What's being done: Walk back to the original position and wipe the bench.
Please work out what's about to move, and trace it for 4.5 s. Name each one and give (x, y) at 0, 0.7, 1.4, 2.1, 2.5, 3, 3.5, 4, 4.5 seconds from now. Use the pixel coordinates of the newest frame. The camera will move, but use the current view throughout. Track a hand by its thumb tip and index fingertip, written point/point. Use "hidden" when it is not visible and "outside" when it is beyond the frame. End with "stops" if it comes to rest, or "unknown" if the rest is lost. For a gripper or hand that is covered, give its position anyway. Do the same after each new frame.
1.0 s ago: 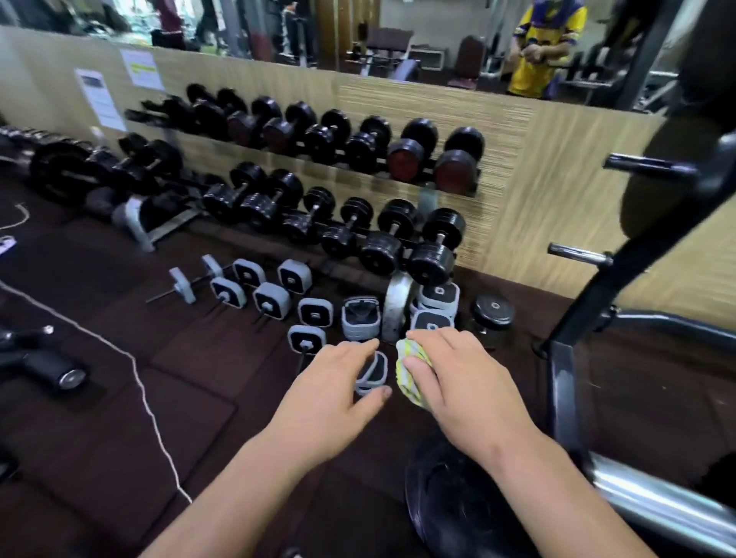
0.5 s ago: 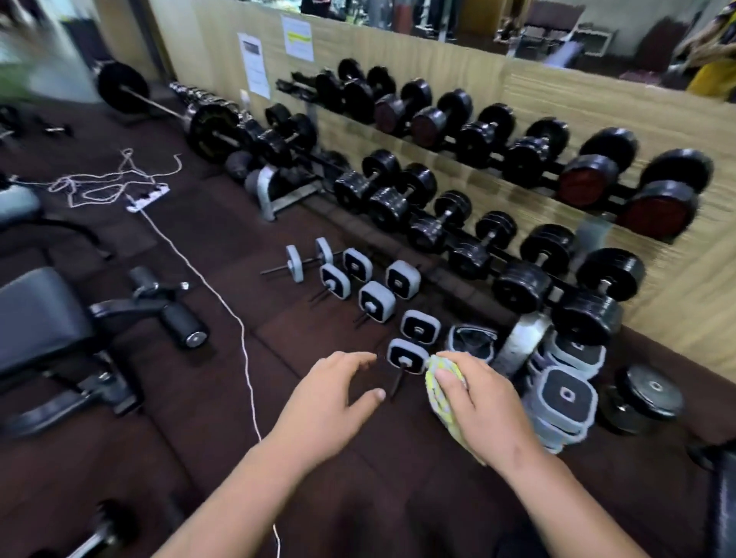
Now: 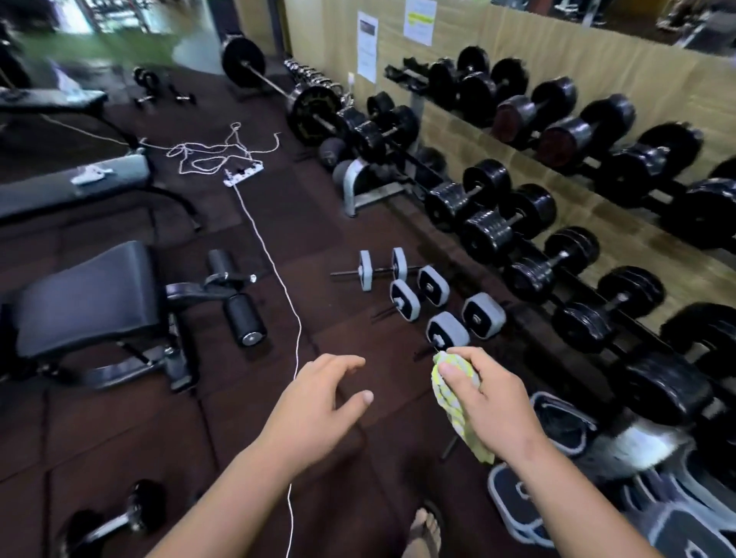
yellow-green cleaning cloth: (457, 402) (363, 211) (316, 125) (263, 85) (237, 64) (231, 49) (185, 47) (136, 52) (86, 64)
left hand: (371, 395)/(368, 362) (313, 211)/(307, 200) (279, 122)/(276, 117) (237, 85)/(233, 83) (214, 67)/(210, 66) (213, 53)/(206, 52) (173, 49)/(165, 52) (128, 53)/(118, 55) (79, 64)/(65, 66)
right hand: (446, 364)/(442, 356) (348, 189)/(347, 192) (307, 112)/(307, 115) (252, 74)/(252, 76) (226, 55)/(227, 56) (220, 41)/(219, 44) (171, 41)/(171, 44) (122, 49)/(122, 51) (67, 60)/(68, 63)

